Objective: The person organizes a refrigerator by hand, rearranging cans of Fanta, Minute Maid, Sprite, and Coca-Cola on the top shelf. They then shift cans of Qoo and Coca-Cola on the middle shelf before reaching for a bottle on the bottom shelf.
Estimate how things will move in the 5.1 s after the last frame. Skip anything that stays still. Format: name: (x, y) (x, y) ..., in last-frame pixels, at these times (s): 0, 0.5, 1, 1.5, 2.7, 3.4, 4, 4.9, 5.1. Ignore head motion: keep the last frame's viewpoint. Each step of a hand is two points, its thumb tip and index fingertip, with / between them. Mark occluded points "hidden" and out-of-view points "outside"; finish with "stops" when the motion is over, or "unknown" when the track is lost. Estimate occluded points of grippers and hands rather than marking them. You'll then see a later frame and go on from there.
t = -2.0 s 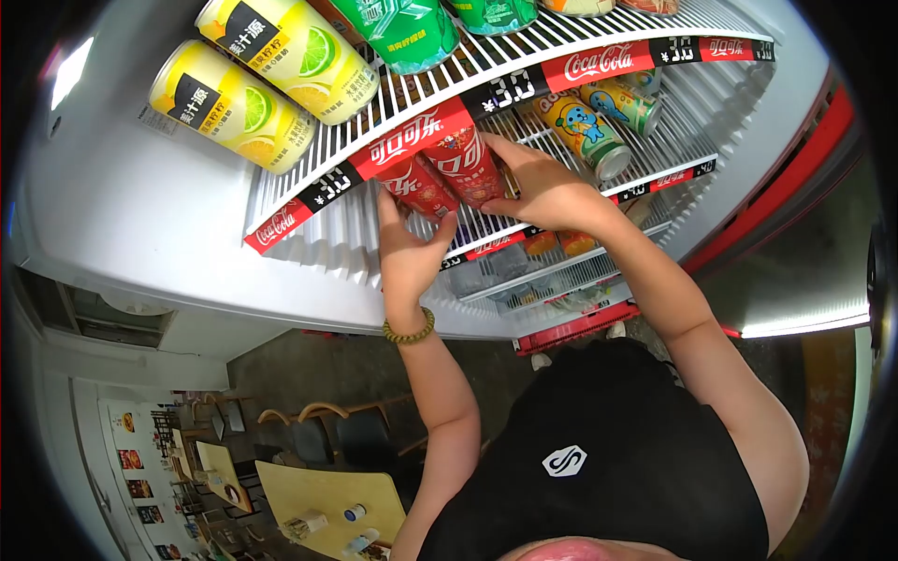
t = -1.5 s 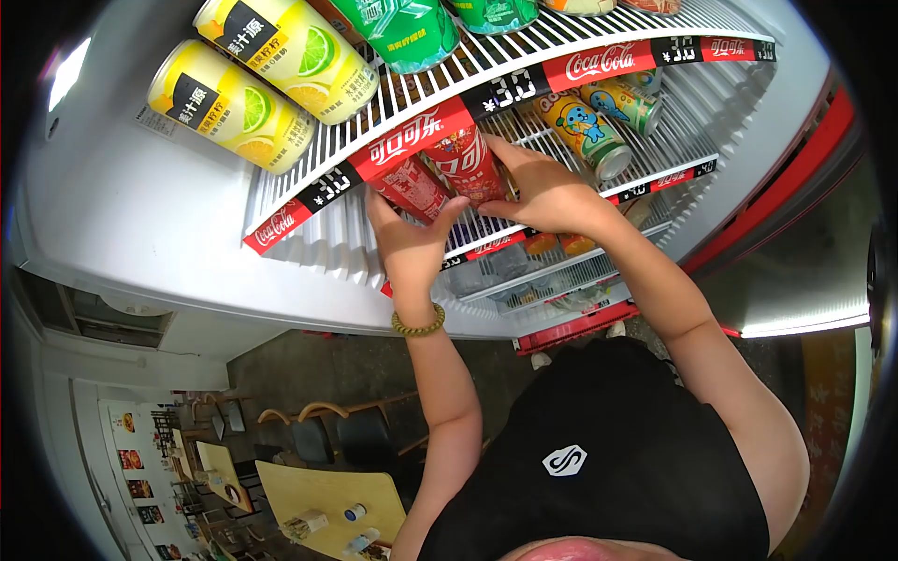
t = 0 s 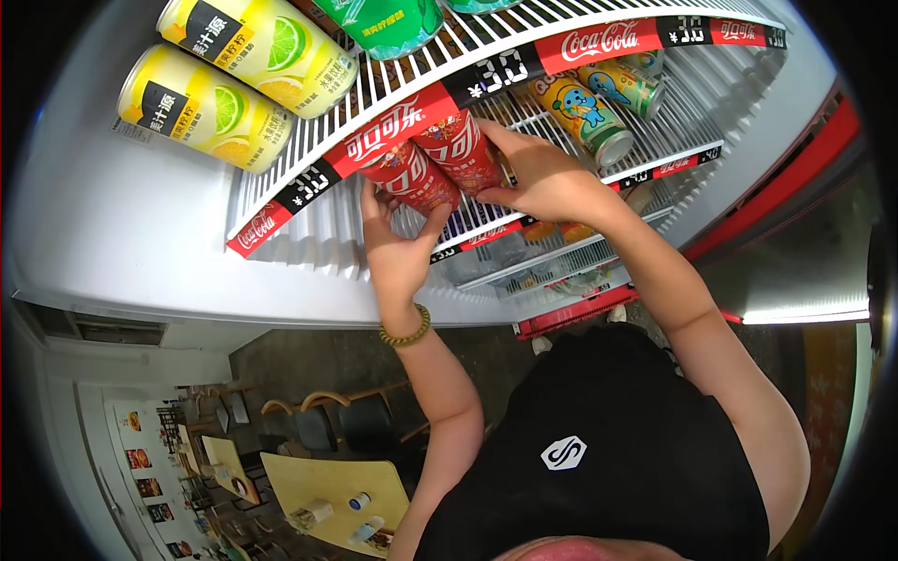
orange Qoo can: (584, 118) (584, 118) (584, 118) (568, 98) (545, 115) stops
orange Qoo can: (623, 86) (623, 86) (623, 86) (623, 86) (627, 80) (587, 83) (618, 92) (603, 100) (603, 100)
left hand: (448, 207)/(377, 166) (456, 211)/(401, 174) (456, 211)/(399, 177) (428, 236)/(428, 251) (439, 250)/(433, 252) (444, 251)/(431, 250) (445, 252)/(429, 250) (453, 270)/(435, 265) (485, 280)/(471, 269)
right hand: (484, 201)/(473, 124) (482, 201)/(471, 129) (487, 205)/(476, 129) (564, 112)/(578, 58) (591, 94)/(614, 48) (583, 97)/(592, 67) (598, 124)/(631, 54) (642, 155)/(656, 97) (651, 210)/(655, 194)

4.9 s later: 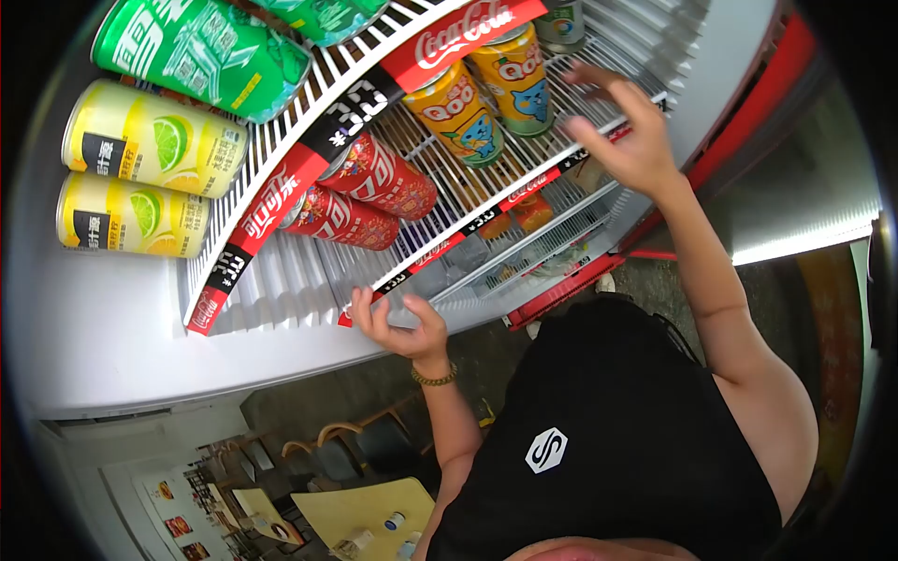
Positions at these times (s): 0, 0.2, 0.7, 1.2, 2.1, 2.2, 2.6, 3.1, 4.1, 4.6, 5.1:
purple-label bottle: (466, 254) (466, 254) (455, 261) (447, 263) (456, 246) (456, 247) (459, 245) (464, 243) (497, 222) (509, 224) (504, 226)
left hand: (409, 294)/(388, 295) (448, 292)/(431, 285) (445, 257)/(424, 244) (442, 256)/(431, 251) (480, 228)/(454, 209) (477, 232)/(454, 214) (483, 238)/(461, 221) (482, 241)/(458, 222) (510, 214)/(497, 197) (529, 233)/(501, 204) (516, 238)/(495, 211)
right hand: (574, 131)/(576, 64) (601, 185)/(601, 168) (470, 270)/(461, 254) (463, 278)/(445, 257) (519, 203)/(519, 195) (517, 202)/(519, 192) (518, 205)/(515, 193) (518, 209)/(514, 191) (521, 208)/(517, 192) stops

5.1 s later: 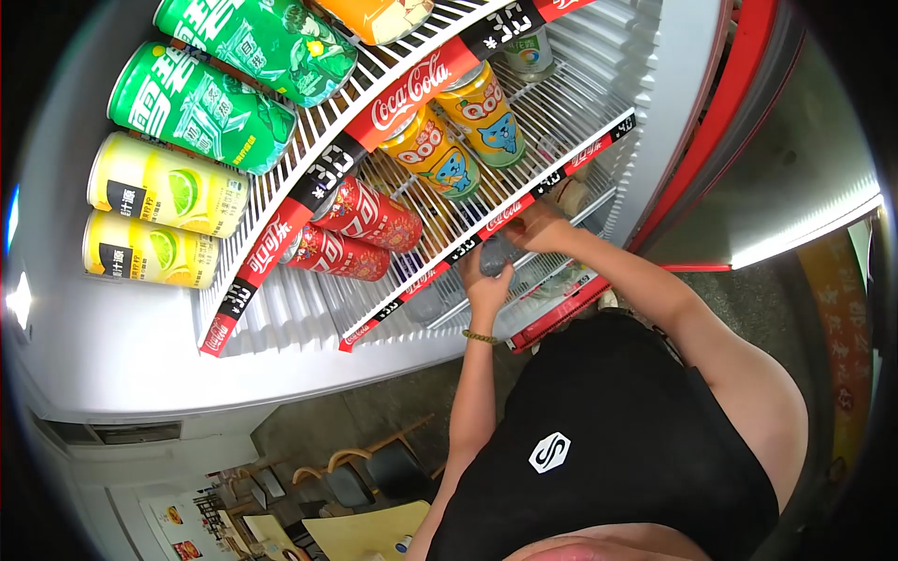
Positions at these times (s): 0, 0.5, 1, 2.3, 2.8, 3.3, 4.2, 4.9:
purple-label bottle: (491, 252) (470, 263) (464, 294) (565, 172) (565, 168) (565, 172) hidden (576, 181)
purple-label bottle: hidden hidden (406, 278) (424, 294) (428, 290) (485, 261) (571, 169) (546, 204)
orange juice bottle: (514, 222) (459, 265) (459, 265) (459, 265) (459, 265) (459, 265) (459, 265) (451, 266)
cream-colored drink bottle: (570, 195) (564, 204) (522, 235) (505, 236) stops
left hand: (506, 262)/(484, 238) (488, 271)/(467, 251) (483, 316)/(452, 301) (442, 295)/(422, 280) (442, 295)/(415, 277) (488, 267)/(467, 254) (453, 235)/(444, 230) (434, 274)/(420, 272)
right hand: (511, 229)/(506, 216) (539, 185)/(541, 163) (500, 207)/(498, 183) (553, 177)/(552, 152) (554, 171)/(557, 155) (554, 168)/(556, 153) (574, 188)/(572, 168) (435, 275)/(438, 260)

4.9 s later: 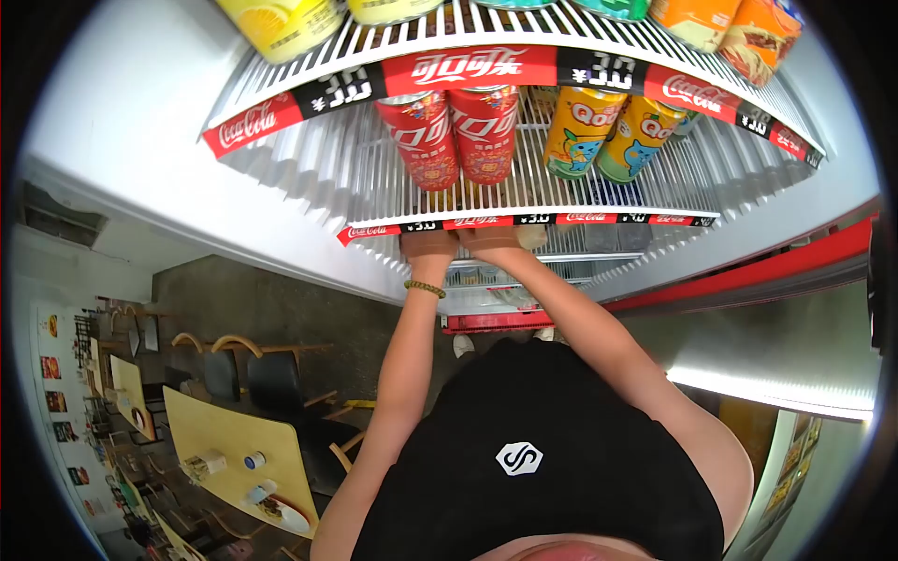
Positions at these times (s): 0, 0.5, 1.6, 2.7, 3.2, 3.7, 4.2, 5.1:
left hand: (450, 220)/(436, 210) (446, 222)/(422, 209) (459, 242)/(425, 212) (448, 250)/(412, 222) (447, 253)/(414, 224) (449, 251)/(415, 224) (450, 254)/(410, 227) (473, 302)/(472, 288)
right hand: (453, 222)/(461, 211) (458, 223)/(461, 208) (471, 249)/(497, 213) (465, 254)/(478, 222) (466, 263)/(477, 221) (465, 262)/(476, 221) (470, 264)/(480, 220) (509, 226)/(519, 213)

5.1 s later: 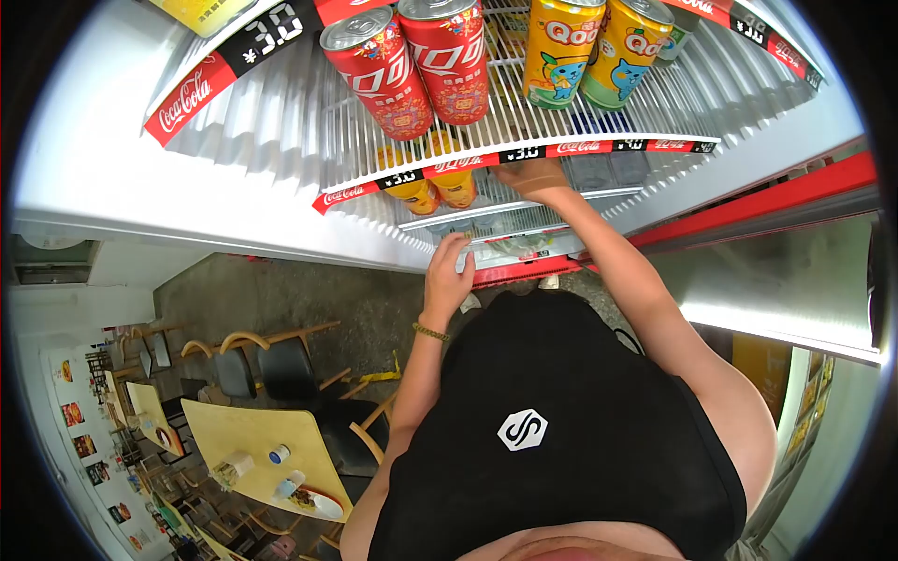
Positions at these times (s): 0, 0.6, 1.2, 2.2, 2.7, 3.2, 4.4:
cream-colored drink bottle: (519, 165) (529, 165) (496, 165) stops
left hand: (471, 255)/(467, 241) (508, 250)/(508, 238) (441, 361)/(437, 358) (454, 335)/(449, 336) (450, 326)/(447, 329) stops
right hand: (497, 172)/(506, 158) (518, 187)/(537, 139) (495, 207)/(504, 156) (515, 157)/(532, 130) (533, 185)/(555, 139) (532, 189)/(557, 136) (567, 132)/(574, 116)

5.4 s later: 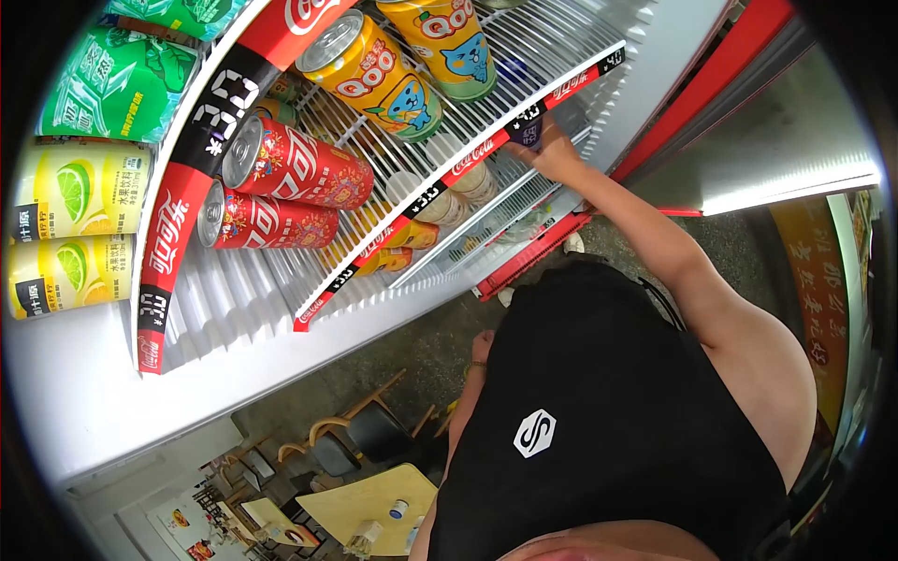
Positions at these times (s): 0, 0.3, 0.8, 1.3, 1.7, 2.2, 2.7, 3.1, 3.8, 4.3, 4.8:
purple-label bottle: (567, 109) (567, 109) (567, 109) (552, 111) (539, 118) (547, 125) (538, 104) (540, 113) (533, 117) stops
purple-label bottle: (523, 121) (523, 129) (510, 144) stops
right hand: (503, 150)/(526, 102) (513, 166)/(522, 108) (504, 177)/(510, 122) (532, 146)/(527, 102) (525, 106)/(522, 91) (533, 122)/(543, 81) (526, 138)/(533, 97) (534, 143)/(543, 85) (535, 152)/(538, 92) (538, 155)/(531, 103) (550, 159)/(538, 111)

